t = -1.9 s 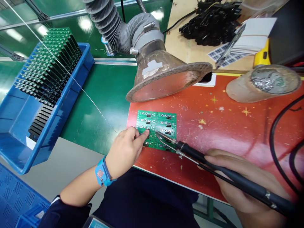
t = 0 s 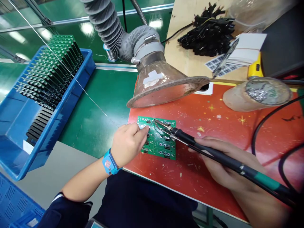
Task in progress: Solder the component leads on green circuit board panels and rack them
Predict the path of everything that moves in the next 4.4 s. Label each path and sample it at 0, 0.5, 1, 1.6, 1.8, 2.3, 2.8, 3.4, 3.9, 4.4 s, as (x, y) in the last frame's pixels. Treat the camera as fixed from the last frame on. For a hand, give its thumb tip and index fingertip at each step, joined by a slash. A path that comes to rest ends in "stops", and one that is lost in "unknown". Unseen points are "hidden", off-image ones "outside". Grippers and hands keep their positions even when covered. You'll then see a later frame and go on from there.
black soldering iron with green band: (221, 158) (220, 159) (218, 164) (221, 155) (217, 150) (192, 146) (190, 147) (191, 154) (189, 158) (189, 156)
thin silver solder wire: (88, 95) (89, 92) (88, 91) (86, 101) (83, 105) (78, 95) (80, 91) (86, 88) (87, 91) (87, 91)
left hand: (147, 131)/(147, 128) (149, 131)/(149, 128) (150, 133)/(149, 131) (150, 156)/(155, 150) (130, 135)/(137, 127) (129, 124)/(130, 123) (133, 124)/(132, 122) (134, 128)/(133, 126) (135, 130)/(133, 129) (136, 131)/(134, 129)
right hand: (201, 150)/(195, 142) (203, 151)/(196, 145) (205, 156)/(195, 151) (221, 157)/(213, 148) (206, 149)/(199, 139) (175, 141)/(168, 135) (175, 142)/(169, 137) (179, 149)/(170, 144) (181, 153)/(172, 149) (180, 151)/(171, 147)

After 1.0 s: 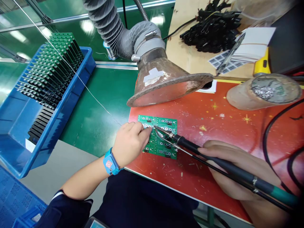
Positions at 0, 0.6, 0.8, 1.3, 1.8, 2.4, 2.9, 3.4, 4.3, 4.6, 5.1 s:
black soldering iron with green band: (221, 164) (224, 155) (220, 149) (194, 146) (192, 147) (192, 153) (191, 157) (190, 156) (192, 162) (192, 164) (192, 168)
thin silver solder wire: (88, 89) (85, 100) (83, 104) (78, 94) (80, 90) (85, 87) (86, 90) (87, 90) (77, 102) (81, 91) (83, 93)
left hand: (151, 132)/(149, 130) (151, 155)/(156, 149) (130, 134)/(137, 126) (130, 123)/(130, 122) (133, 123)/(133, 121) (135, 127)/(134, 125) (135, 129)/(134, 128) (136, 130)/(134, 128) (123, 140)/(130, 131) (125, 139)/(128, 137) (127, 138)/(130, 136)
right hand: (207, 156)/(197, 151) (224, 157)/(216, 147) (208, 148)/(201, 139) (176, 140)/(170, 134) (176, 142)/(170, 136) (180, 148)/(171, 143) (182, 153)/(173, 148) (181, 151)/(172, 147) unknown

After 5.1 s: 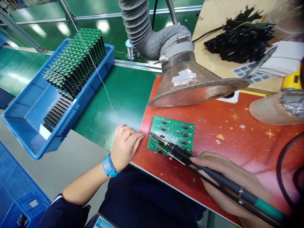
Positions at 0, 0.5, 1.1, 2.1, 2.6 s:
black soldering iron with green band: (214, 175) (215, 178) (215, 180) (216, 183) (216, 187)
thin silver solder wire: (105, 87) (109, 81) (110, 83) (103, 87) (107, 89)
left hand: (141, 137)/(144, 135) (145, 139)/(145, 137) (143, 141)/(146, 139) (137, 142)/(142, 139) (139, 149)/(148, 146)
right hand: (202, 167)/(191, 161) (204, 171)/(192, 167) (203, 174)/(192, 168) (203, 171)/(191, 170) (209, 177)/(193, 176)

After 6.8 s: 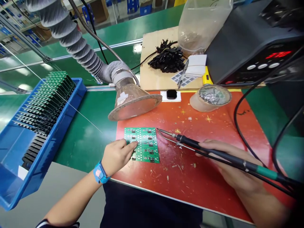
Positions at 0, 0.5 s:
right hand: (208, 154)/(198, 146) (199, 152)/(192, 144)

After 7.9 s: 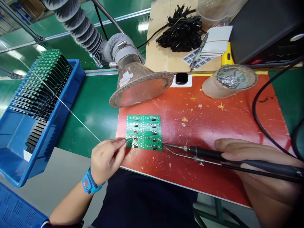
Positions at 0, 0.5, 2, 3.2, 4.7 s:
black soldering iron with green band: (218, 149) (202, 137) (196, 143) (195, 143) (198, 152)
thin silver solder wire: (76, 117) (76, 101) (78, 99) (81, 99) (80, 102)
left hand: (124, 145)/(125, 143) (127, 124)/(129, 126) (131, 126)/(132, 129) (133, 124)/(134, 128) (137, 133)/(137, 136)

